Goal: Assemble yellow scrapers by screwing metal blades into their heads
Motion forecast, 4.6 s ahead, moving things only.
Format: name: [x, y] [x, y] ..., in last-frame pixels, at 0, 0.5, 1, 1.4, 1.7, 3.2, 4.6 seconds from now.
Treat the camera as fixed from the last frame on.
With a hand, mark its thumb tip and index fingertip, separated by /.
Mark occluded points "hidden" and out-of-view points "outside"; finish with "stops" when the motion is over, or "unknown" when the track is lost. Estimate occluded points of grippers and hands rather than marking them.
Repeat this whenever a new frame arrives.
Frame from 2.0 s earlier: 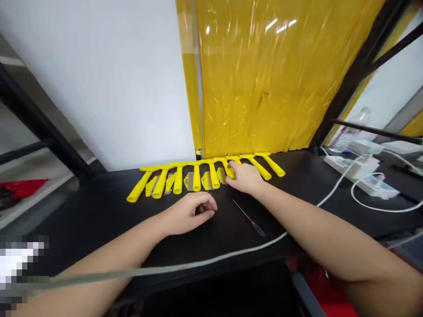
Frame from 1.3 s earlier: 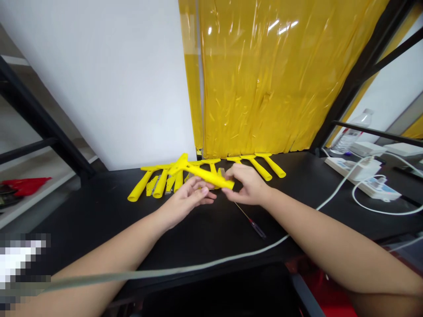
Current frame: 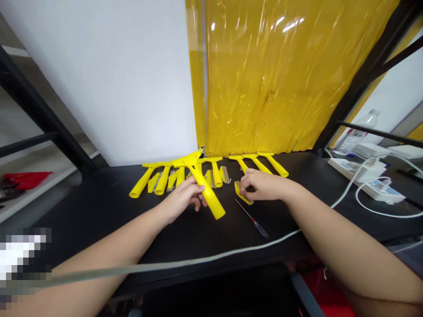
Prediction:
yellow scraper handle: [203, 184] [207, 189] [206, 189] [207, 189] [207, 189] [202, 189] [194, 203]
yellow clamp plate: [241, 193] [240, 204] stops
metal scraper blade: [245, 191] [245, 201] stops
left hand: [205, 188]/[205, 188] [209, 193]/[208, 195] [210, 194]/[208, 196] [210, 194]/[208, 196] [210, 195]/[208, 196] [202, 194]/[203, 195] [201, 207]/[193, 208]
right hand: [249, 195]/[244, 199] [248, 174]/[246, 172] [243, 172]/[241, 169] [242, 172]/[241, 171] [241, 174]/[239, 174] [243, 175]/[241, 173] [239, 202]/[236, 202]

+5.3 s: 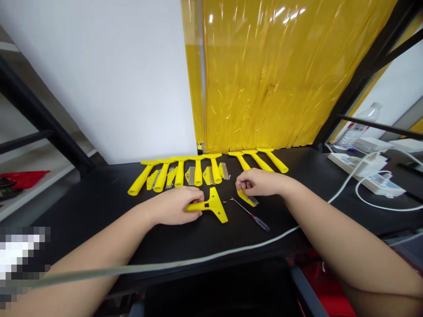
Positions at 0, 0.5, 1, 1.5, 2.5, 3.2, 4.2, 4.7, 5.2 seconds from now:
yellow clamp plate: [245, 198] [245, 198] [245, 198] [245, 198] [245, 192] [249, 188] [236, 179] [225, 184] [245, 184]
metal scraper blade: [253, 200] [253, 200] [253, 200] [253, 200] [253, 200] [253, 200] [253, 200] [220, 194] [218, 188]
left hand: [200, 213]/[199, 210] [201, 213]/[198, 210] [201, 213]/[199, 208] [202, 213]/[205, 207] [202, 213]/[205, 208] [202, 214]/[205, 208] [202, 214]/[205, 208] [217, 201]/[216, 199] [209, 190]/[207, 190]
right hand: [248, 193]/[241, 193] [253, 199]/[247, 199] [243, 191]/[243, 192] [225, 197]/[224, 196] [247, 195]/[244, 189] [253, 190]/[249, 187] [236, 181]/[237, 175] [226, 187]/[227, 182] [250, 184]/[246, 181]

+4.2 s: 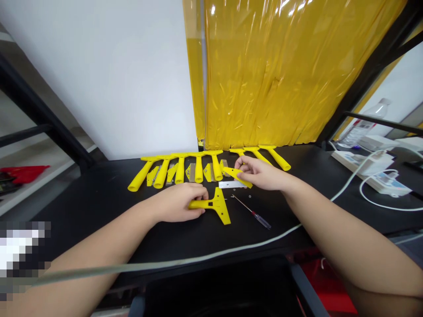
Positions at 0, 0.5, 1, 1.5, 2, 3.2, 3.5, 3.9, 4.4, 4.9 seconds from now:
yellow scraper handle: [199, 204] [199, 205] [199, 205] [199, 205] [199, 205] [200, 189] [202, 192] [203, 196] stops
yellow clamp plate: [237, 176] [227, 181] [247, 181] [250, 188] [250, 188] [250, 188] [250, 188] [250, 188] hidden hidden
metal scraper blade: [231, 185] [221, 191] [218, 185] [214, 189] [213, 178] [232, 178] [234, 179] [233, 180] [225, 191] [226, 193]
left hand: [202, 211]/[205, 205] [217, 198]/[217, 196] [210, 187]/[208, 187] [210, 179]/[205, 184] [210, 177]/[202, 180] [200, 190]/[205, 189] [202, 193]/[208, 190] [209, 196]/[215, 181] [210, 204]/[216, 180] [211, 203]/[221, 182]
right hand: [237, 178]/[238, 172] [227, 184]/[228, 179] [251, 181]/[247, 178] [244, 180]/[243, 178] [222, 190]/[223, 184] [228, 175]/[231, 171] [229, 172]/[234, 170] [227, 173]/[231, 171] [220, 190]/[223, 183] [218, 195]/[223, 189]

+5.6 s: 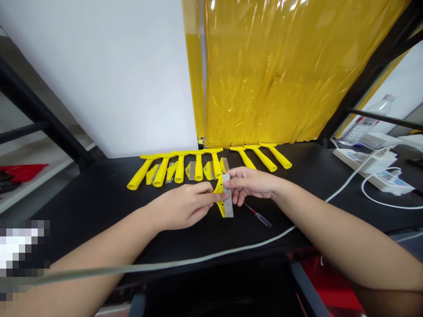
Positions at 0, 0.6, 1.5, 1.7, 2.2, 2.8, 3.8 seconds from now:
yellow scraper handle: [214, 195] [209, 197] [204, 197] [204, 197] [204, 198] [214, 196] [210, 196]
yellow clamp plate: hidden [249, 185] [237, 185] [230, 191] [225, 192] [222, 195] [219, 192]
metal scraper blade: [228, 195] [222, 194] [222, 192] [222, 193] [224, 204] [228, 196] [225, 192]
left hand: [209, 204]/[228, 199] [207, 202]/[224, 194] [208, 200]/[221, 192] [207, 200]/[221, 192] [208, 201]/[219, 195] [210, 202]/[222, 199] [207, 200]/[216, 197]
right hand: [221, 186]/[224, 187] [250, 185]/[247, 180] [234, 188]/[229, 176] [229, 189]/[230, 177] [221, 187]/[227, 179] [218, 192]/[224, 184] [255, 197]/[251, 197]

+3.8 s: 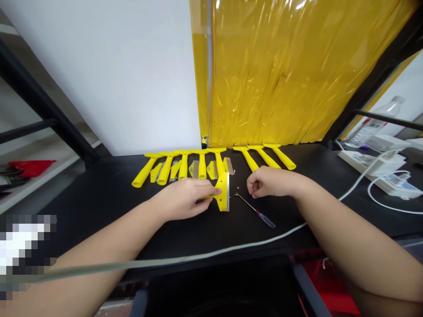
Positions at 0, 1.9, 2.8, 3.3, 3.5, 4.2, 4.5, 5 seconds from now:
metal scraper blade: [228, 191] [227, 189] [226, 189] [225, 189] [225, 190] [224, 189] [227, 193] [225, 181]
right hand: [258, 197]/[254, 197] [204, 279]/[201, 276] unknown

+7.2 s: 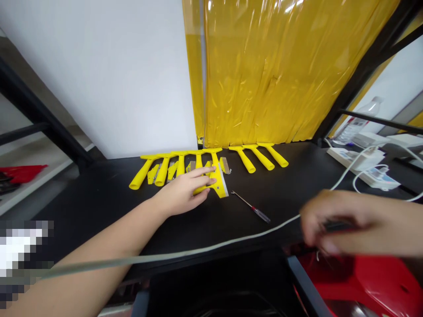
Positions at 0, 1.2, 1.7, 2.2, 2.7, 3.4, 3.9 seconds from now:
yellow scraper handle: [203, 187] [205, 183] [200, 182] [189, 190] [193, 193] [191, 194] [188, 191]
metal scraper blade: [224, 180] [221, 179] [221, 172] [213, 155] [217, 159] [212, 160] [206, 157]
small screwdriver: [254, 209] [254, 209] [254, 209] [254, 209] [254, 209] [254, 209] [245, 186]
small metal screw: [232, 193] [231, 191] [231, 177] [224, 167] hidden hidden hidden
left hand: [207, 190]/[215, 186] [204, 189]/[214, 187] [206, 185]/[214, 182] [204, 170]/[198, 165] [209, 173]/[203, 168] [206, 171]/[199, 166] [202, 168]/[195, 165]
right hand: [300, 231]/[296, 232] [236, 191]/[233, 194] [232, 180]/[233, 179] [225, 170]/[224, 168] [220, 176]/[228, 167] [235, 191]/[241, 180] [242, 194]/[248, 193]

